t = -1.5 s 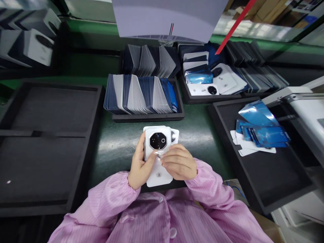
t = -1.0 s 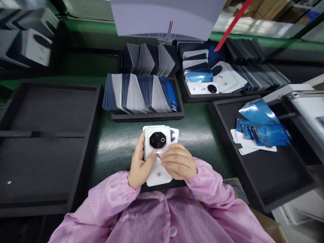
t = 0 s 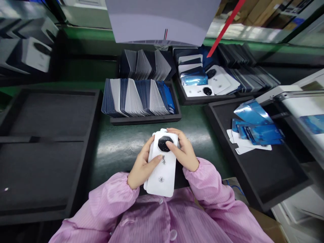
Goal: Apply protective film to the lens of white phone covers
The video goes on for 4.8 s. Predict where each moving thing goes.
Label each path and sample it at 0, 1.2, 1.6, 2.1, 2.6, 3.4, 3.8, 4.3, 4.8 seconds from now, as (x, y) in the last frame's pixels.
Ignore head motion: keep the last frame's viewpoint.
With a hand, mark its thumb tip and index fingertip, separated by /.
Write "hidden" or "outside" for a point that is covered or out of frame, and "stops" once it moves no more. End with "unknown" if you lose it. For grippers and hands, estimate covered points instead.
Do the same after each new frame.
stack of white phone covers: (156, 163) (162, 156) (156, 158) (155, 158) (155, 157) (155, 157) (158, 160) (153, 158) (154, 159)
white phone cover with black lens: hidden (161, 157) (158, 159) (156, 157) (156, 157) (156, 157) (159, 160) (188, 142) (172, 140)
left hand: (162, 155)/(155, 136) (159, 156)/(157, 138) (155, 150)/(148, 134) (154, 149)/(146, 133) (153, 149)/(145, 133) (154, 151)/(145, 133) (158, 152)/(151, 135) (151, 148)/(141, 133) (154, 151)/(148, 135)
right hand: (168, 143)/(169, 131) (167, 143)/(170, 140) (165, 154)/(165, 157) (163, 165)/(160, 165) (163, 167)/(159, 167) (164, 164)/(160, 165) (165, 146)/(168, 130) (197, 127)/(201, 121) (173, 138)/(173, 134)

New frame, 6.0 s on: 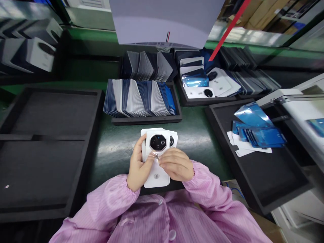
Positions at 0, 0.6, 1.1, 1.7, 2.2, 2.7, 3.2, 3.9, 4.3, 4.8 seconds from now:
white phone cover with black lens: (157, 159) (158, 159) (157, 158) (189, 140) (171, 151) (172, 139) (172, 139) (172, 139) (172, 139) hidden
white phone cover with black lens: hidden hidden hidden (157, 159) (154, 157) (161, 158) (158, 159) (157, 158) (156, 158) (164, 158)
left hand: (155, 151)/(148, 134) (155, 150)/(147, 135) (155, 151)/(148, 135) (151, 149)/(144, 134) (152, 148)/(142, 133) (158, 157)/(152, 138) (156, 153)/(146, 135) stops
right hand: (163, 168)/(159, 169) (164, 167)/(160, 168) (165, 161)/(160, 162) (201, 131)/(208, 124) (170, 140)/(174, 131) (166, 146)/(170, 142) (163, 159)/(162, 162) (163, 164)/(160, 168) (164, 161)/(160, 164) (173, 142)/(176, 132)

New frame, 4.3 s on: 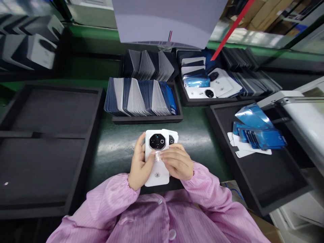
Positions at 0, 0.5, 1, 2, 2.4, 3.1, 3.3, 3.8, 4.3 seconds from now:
stack of white phone covers: (157, 158) (154, 156) (154, 157) (157, 159) (158, 158) (157, 158) (157, 158) (160, 159) (167, 156)
white phone cover with black lens: (157, 158) (165, 158) (172, 152) (173, 140) (173, 140) (173, 140) (173, 140) (173, 140) hidden
left hand: (155, 150)/(145, 133) (157, 151)/(147, 134) (152, 148)/(141, 131) (155, 149)/(146, 133) (156, 149)/(146, 133) (155, 150)/(146, 134) (156, 150)/(147, 134) (158, 153)/(152, 136) (167, 169)/(162, 148)
right hand: (164, 161)/(161, 163) (174, 142)/(177, 132) (171, 139)/(174, 133) (162, 165)/(161, 166) (164, 166)/(162, 168) (164, 166)/(161, 167) (164, 165)/(161, 166) (166, 151)/(169, 137) (168, 142)/(169, 132)

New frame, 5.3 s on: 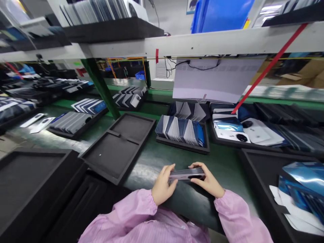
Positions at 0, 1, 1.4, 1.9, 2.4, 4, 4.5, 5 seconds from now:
stack of white phone covers: (186, 174) (124, 117) (123, 116) (123, 116) (128, 118) stops
stack of blue phone covers: (304, 201) (304, 201) (304, 201) (304, 201) (304, 201) (304, 201) (304, 201) (319, 211)
left hand: (174, 178)/(175, 165) (122, 122)/(119, 120) (120, 120)/(116, 119) (122, 121)/(116, 118) (134, 133)/(127, 127) (144, 138)/(144, 127) unknown
right hand: (192, 177)/(194, 165) (195, 172)/(195, 162) (195, 170)/(195, 163) (196, 169)/(194, 163) (196, 171)/(194, 165) (200, 181)/(197, 171) outside outside

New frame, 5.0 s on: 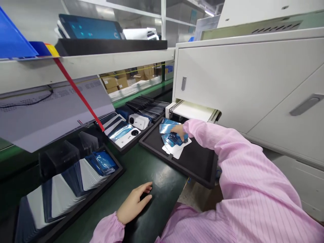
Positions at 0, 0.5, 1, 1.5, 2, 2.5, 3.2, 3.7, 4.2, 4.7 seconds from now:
stack of blue phone covers: (174, 138) (181, 146) (185, 138) (129, 187) (135, 183) (129, 177) (134, 195) (119, 183) (118, 185) (118, 187)
small bunch of blue phone covers: (168, 126) (168, 126) (168, 126) (168, 126) (168, 126) (168, 126) (137, 184) hidden hidden hidden
left hand: (150, 195)/(153, 183) (147, 189)/(149, 182) (142, 186)/(143, 178) (136, 192)/(128, 180) (141, 189)/(141, 185) (133, 178)/(133, 175) (121, 183)/(141, 183) (134, 192)/(128, 177) unknown
right hand: (175, 135)/(172, 129) (187, 148)/(183, 142) (186, 147)/(185, 143) (130, 204)/(130, 185) (160, 134)/(160, 131) (171, 127)/(172, 125) (133, 183)/(131, 184) (116, 212)/(110, 165) (146, 188)/(131, 162) (183, 149)/(169, 141)

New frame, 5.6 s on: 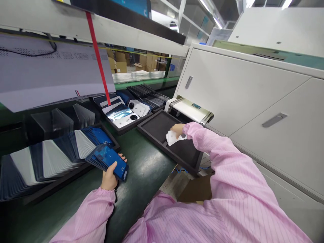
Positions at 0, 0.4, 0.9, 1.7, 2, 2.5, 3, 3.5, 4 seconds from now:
stack of blue phone covers: (108, 161) (125, 165) (121, 175) (111, 166) (106, 167) (107, 169) (113, 160) (112, 180) (109, 175)
small bunch of white phone covers: (174, 137) (158, 136) (117, 176) hidden hidden hidden hidden hidden hidden
left hand: (116, 161)/(119, 154) (117, 158)/(132, 154) (108, 168)/(125, 163) (125, 181)/(107, 155) (123, 178)/(112, 160) (123, 174)/(113, 160) (127, 178)/(105, 159) (114, 188)/(122, 177) (114, 183)/(115, 174)
right hand: (172, 135)/(171, 132) (161, 136)/(160, 137) (126, 170)/(119, 171) (107, 190)/(96, 164) (106, 191)/(100, 147) (106, 194)/(103, 150) (110, 178)/(102, 163) (117, 176)/(100, 180) (112, 171)/(102, 173)

